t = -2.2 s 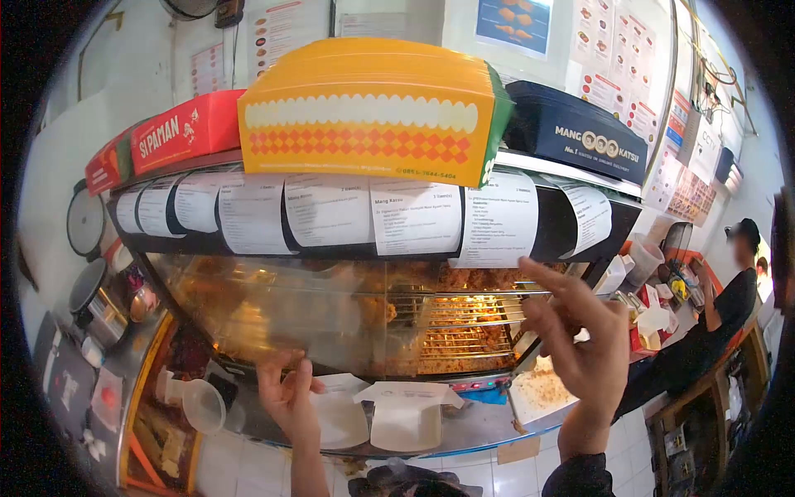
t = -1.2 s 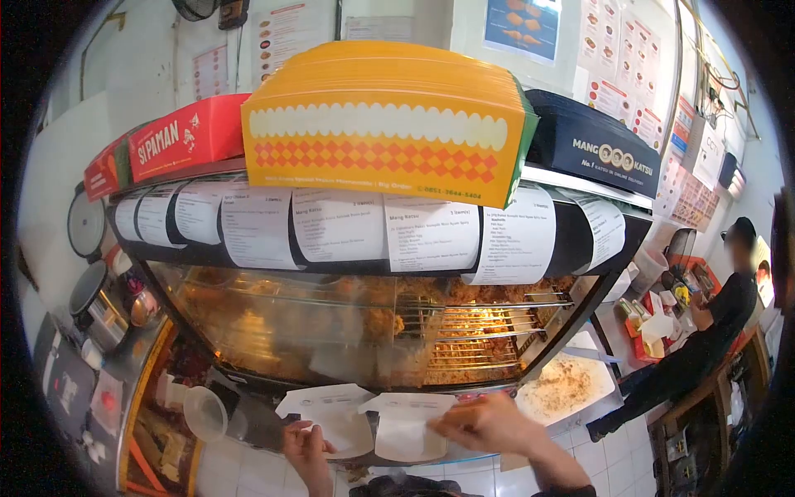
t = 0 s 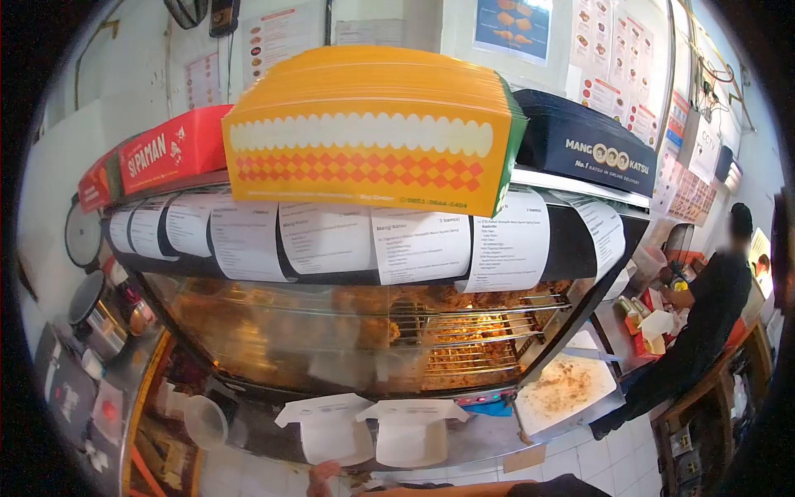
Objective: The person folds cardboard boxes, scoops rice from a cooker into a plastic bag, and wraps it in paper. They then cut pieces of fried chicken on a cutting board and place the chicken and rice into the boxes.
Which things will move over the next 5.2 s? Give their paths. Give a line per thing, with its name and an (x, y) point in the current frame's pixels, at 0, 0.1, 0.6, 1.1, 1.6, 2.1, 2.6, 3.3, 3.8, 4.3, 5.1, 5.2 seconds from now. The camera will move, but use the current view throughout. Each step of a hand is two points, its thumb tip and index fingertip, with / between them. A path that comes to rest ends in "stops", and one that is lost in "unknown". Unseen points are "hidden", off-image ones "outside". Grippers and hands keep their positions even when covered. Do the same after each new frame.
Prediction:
left hand: (337, 457)/(330, 446) (318, 461)/(309, 451) (293, 496)/(279, 494) outside (285, 454)/(266, 447) (280, 430)/(272, 427) (296, 418)/(296, 426) (288, 380)/(284, 368) (296, 329)/(276, 282) (299, 344)/(302, 337) (298, 325)/(285, 285) (299, 322)/(282, 283)
right hand: outside outside outside outside/(341, 492) (380, 471)/(364, 459) (394, 473)/(375, 460) (399, 473)/(377, 460) unknown

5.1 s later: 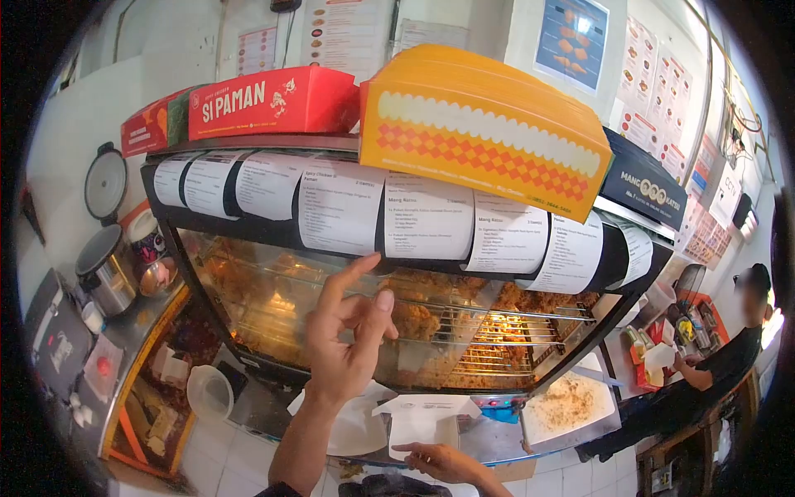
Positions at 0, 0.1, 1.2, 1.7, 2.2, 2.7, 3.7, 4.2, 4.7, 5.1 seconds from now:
white cardboard takeaway box: (355, 422) (355, 422) (355, 422) (355, 422) (326, 414) stops
left hand: (388, 299)/(375, 259) (389, 296)/(372, 256) (350, 319)/(336, 301) (310, 446)/(292, 435) (302, 430)/(296, 417) (307, 433)/(288, 421) (297, 438)/(274, 430) (184, 467)/(165, 462) (99, 427)/(105, 440) (88, 411)/(94, 435)
right hand: (411, 464)/(398, 448) (411, 463)/(397, 448) (411, 443)/(421, 421) (413, 447)/(419, 428) (414, 450)/(413, 435) (414, 443)/(416, 431) (380, 450)/(374, 431) (260, 461)/(254, 447) (154, 431)/(154, 421) (135, 386)/(139, 375)

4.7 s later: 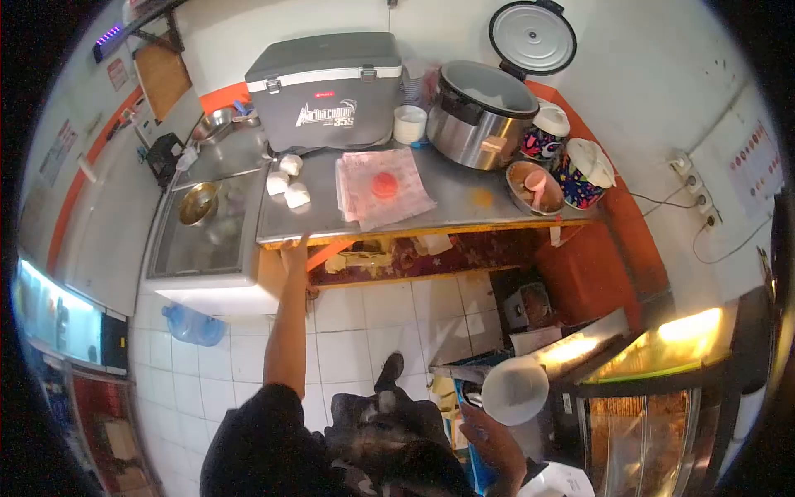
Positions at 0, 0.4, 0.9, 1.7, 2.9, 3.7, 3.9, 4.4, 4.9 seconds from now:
white cardboard takeaway box: (556, 483) (556, 483) (556, 483) (563, 487) (607, 338) hidden hidden hidden hidden
paper-wrapped rice ball: (297, 195) (300, 200) (382, 249) (551, 484) hidden hidden hidden hidden hidden
white rice paddle: (599, 162) (599, 162) (599, 162) (599, 162) (599, 162) (599, 162) (604, 178) (604, 169) (609, 122)
white hinged lid of small floral rice cooker: (590, 162) (590, 162) (590, 162) (590, 162) (590, 162) (590, 162) (592, 142) (595, 145) (605, 127)
left hand: (305, 231)/(293, 240) (299, 188)/(277, 207) (381, 244)/(385, 237) (539, 474)/(526, 479) (467, 212)/(466, 213) (521, 164)/(518, 164) (526, 167)/(521, 168) (565, 156)/(562, 157) (554, 158)/(550, 159)
right hand: (463, 428)/(466, 406) (489, 358)/(498, 341) (430, 310)/(461, 304) (538, 482)/(542, 483) (555, 238)/(561, 238) (599, 162)/(601, 161) (606, 161)/(609, 159) (601, 161)/(613, 156) (611, 119)/(614, 124)

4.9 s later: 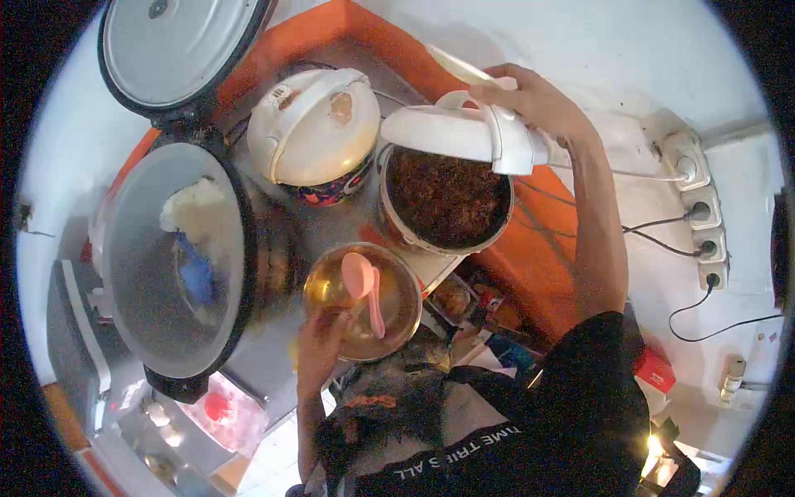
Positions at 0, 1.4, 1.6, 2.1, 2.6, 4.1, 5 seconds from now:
red plastic-lined rice cup: (217, 405) (211, 408) (230, 423) (392, 246) (401, 241) (391, 212) (438, 170)
white rice paddle: (470, 71) hidden outside (494, 149) (471, 183) (453, 180) (460, 144)
white hinged lid of small floral rice cooker: (460, 134) (455, 58) stops
left hand: (347, 315)/(343, 304) (218, 395)/(204, 404) (225, 431)/(215, 425) (373, 247)/(379, 237) (375, 237)/(386, 229) (369, 216)/(361, 207) (430, 179)/(415, 158)
right hand: (477, 96)/(488, 82) outside outside (507, 161)/(515, 158) (483, 188)/(493, 186) (472, 175)/(472, 185) (488, 153)/(493, 150)

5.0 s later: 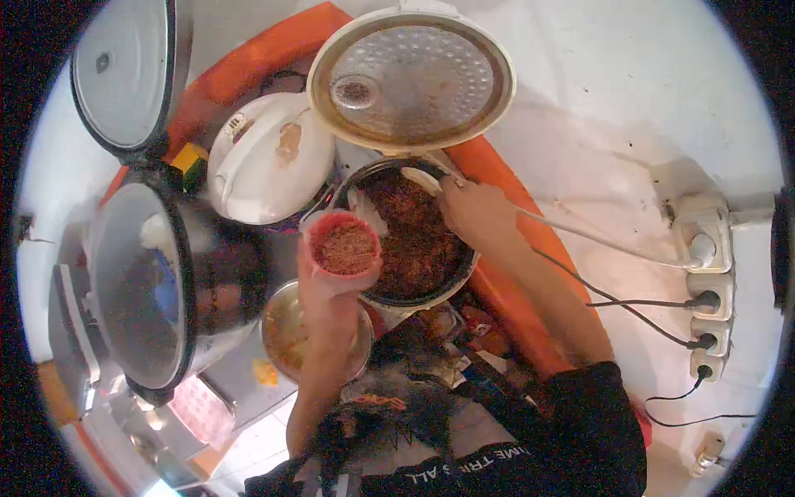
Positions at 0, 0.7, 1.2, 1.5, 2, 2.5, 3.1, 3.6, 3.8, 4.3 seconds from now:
red plastic-lined rice cup: (343, 247) (309, 262) (370, 246) (374, 241) (324, 252) (308, 262) (350, 249) (379, 234) (381, 233) (386, 240)
white rice paddle: (425, 181) (395, 239) (412, 220) (421, 226) (402, 224) (391, 249) (409, 213) (440, 220) (422, 238) (399, 241)
left hand: (348, 247)/(338, 218) (286, 263)/(282, 240) (333, 239)/(354, 225) (371, 243)/(355, 216) (297, 251)/(295, 231) (287, 262)/(278, 239) (309, 248)/(325, 225) (371, 227)/(370, 205) (364, 224)/(369, 206) (367, 221)/(364, 205)
right hand: (450, 198)/(460, 192) (402, 244)/(409, 243) (440, 243)/(448, 235) (458, 283)/(456, 245) (421, 228)/(432, 222) (396, 251)/(410, 244) (432, 234)/(441, 235) (467, 278)/(474, 219) (459, 268)/(455, 234) (428, 265)/(420, 238)

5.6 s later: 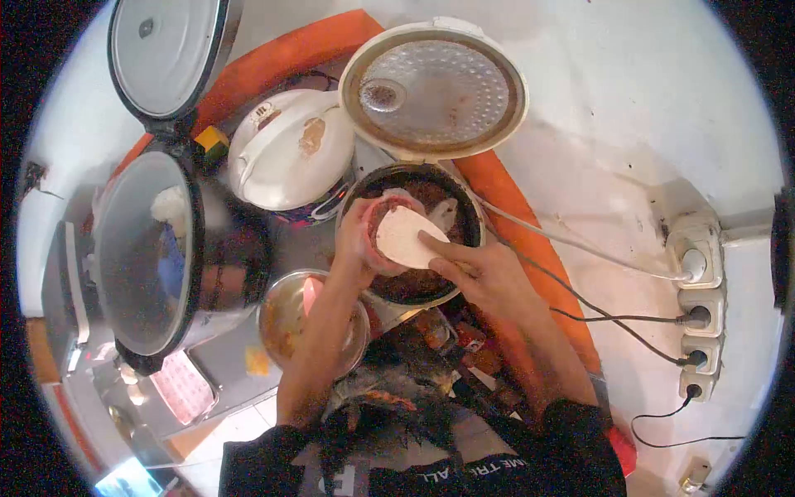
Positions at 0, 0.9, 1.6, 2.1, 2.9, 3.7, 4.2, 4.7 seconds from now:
red plastic-lined rice cup: (394, 231) (368, 237) (302, 265) (338, 248) (403, 231) (387, 221) (366, 244) (255, 390)
white rice paddle: (415, 240) (463, 221) (411, 241) (435, 215) (423, 249) (403, 238) (444, 218) (444, 218)
left hand: (369, 198)/(388, 199) (335, 224)/(351, 212) (266, 258)/(282, 239) (302, 236)/(319, 218) (406, 229)/(383, 206) (382, 210)/(372, 194) (341, 241)/(357, 213) (226, 399)/(233, 377)
right hand: (438, 264)/(427, 240) (480, 240)/(475, 222) (414, 242)/(418, 233) (452, 229)/(448, 211) (447, 271)/(442, 256) (425, 262)/(421, 248) (481, 235)/(489, 209) (265, 384)/(264, 378)

